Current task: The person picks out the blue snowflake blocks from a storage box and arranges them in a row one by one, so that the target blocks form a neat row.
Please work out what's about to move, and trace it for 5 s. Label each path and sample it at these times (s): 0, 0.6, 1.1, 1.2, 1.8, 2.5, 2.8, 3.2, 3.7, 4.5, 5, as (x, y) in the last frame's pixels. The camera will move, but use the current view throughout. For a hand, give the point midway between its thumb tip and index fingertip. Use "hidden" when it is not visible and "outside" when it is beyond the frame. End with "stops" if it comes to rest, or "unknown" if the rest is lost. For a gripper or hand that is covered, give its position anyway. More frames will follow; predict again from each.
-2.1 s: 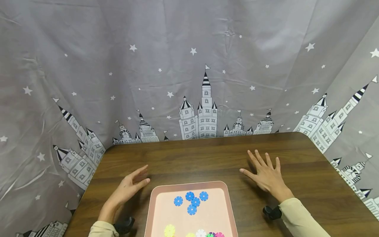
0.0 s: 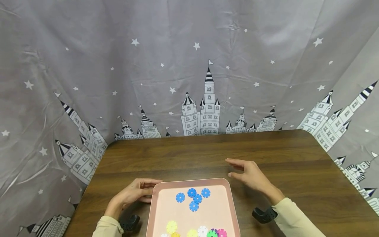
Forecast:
blue snowflake block: (205, 193) (205, 193) (205, 193) (205, 193) (205, 193) (205, 193) (205, 193) (205, 193) (204, 192) (207, 191) (227, 179)
right hand: (219, 167) (211, 179) (207, 185) (207, 186) (203, 192) (200, 193) (200, 196) (195, 195) (194, 193) (198, 191) (217, 178)

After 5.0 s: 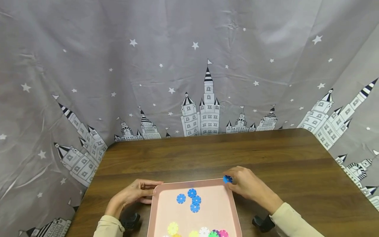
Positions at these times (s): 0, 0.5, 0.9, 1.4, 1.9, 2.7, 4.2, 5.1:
blue snowflake block: (228, 179) (245, 179) (248, 186) stops
right hand: (217, 178) (236, 177) (238, 183) (237, 184) (238, 185) (237, 182) (202, 188) (191, 197)

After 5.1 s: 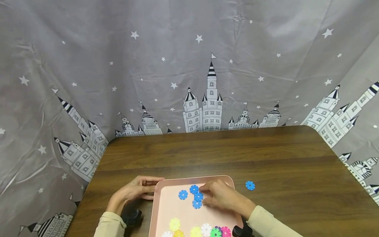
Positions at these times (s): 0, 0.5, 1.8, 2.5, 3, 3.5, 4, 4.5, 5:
blue snowflake block: (198, 197) (199, 197) (198, 196) (198, 196) (198, 195) (199, 195) (210, 187) (238, 173) (262, 177)
right hand: (194, 194) (191, 194) (189, 195) (188, 195) (188, 194) (189, 195) (199, 186) (227, 172) (251, 175)

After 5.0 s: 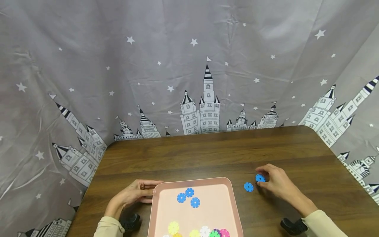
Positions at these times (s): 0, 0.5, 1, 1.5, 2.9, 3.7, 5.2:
blue snowflake block: (260, 178) (262, 186) (262, 186) (262, 187) hidden (261, 188) (261, 188)
right hand: (249, 176) (252, 185) (251, 185) (250, 186) (234, 172) (201, 184) (177, 196)

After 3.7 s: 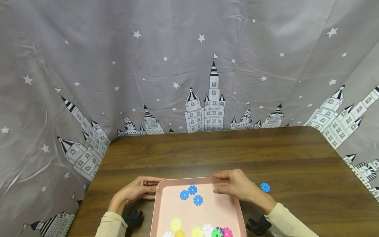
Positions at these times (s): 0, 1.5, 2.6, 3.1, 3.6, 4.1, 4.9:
blue snowflake block: (184, 195) (184, 195) (184, 195) (183, 196) (185, 196) (200, 188) (236, 172)
right hand: (205, 182) (180, 193) (175, 195) (174, 194) (175, 195) (189, 186) (226, 170)

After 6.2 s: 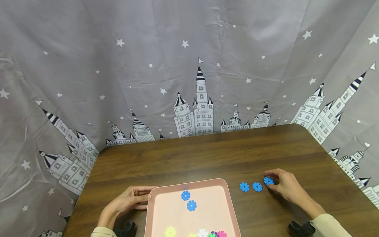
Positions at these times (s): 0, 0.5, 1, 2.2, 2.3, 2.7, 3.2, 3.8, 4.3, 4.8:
right hand: (259, 180) (259, 182) (258, 182) (258, 176) (256, 175) (238, 172) (212, 175) (200, 182) (193, 189) (185, 198)

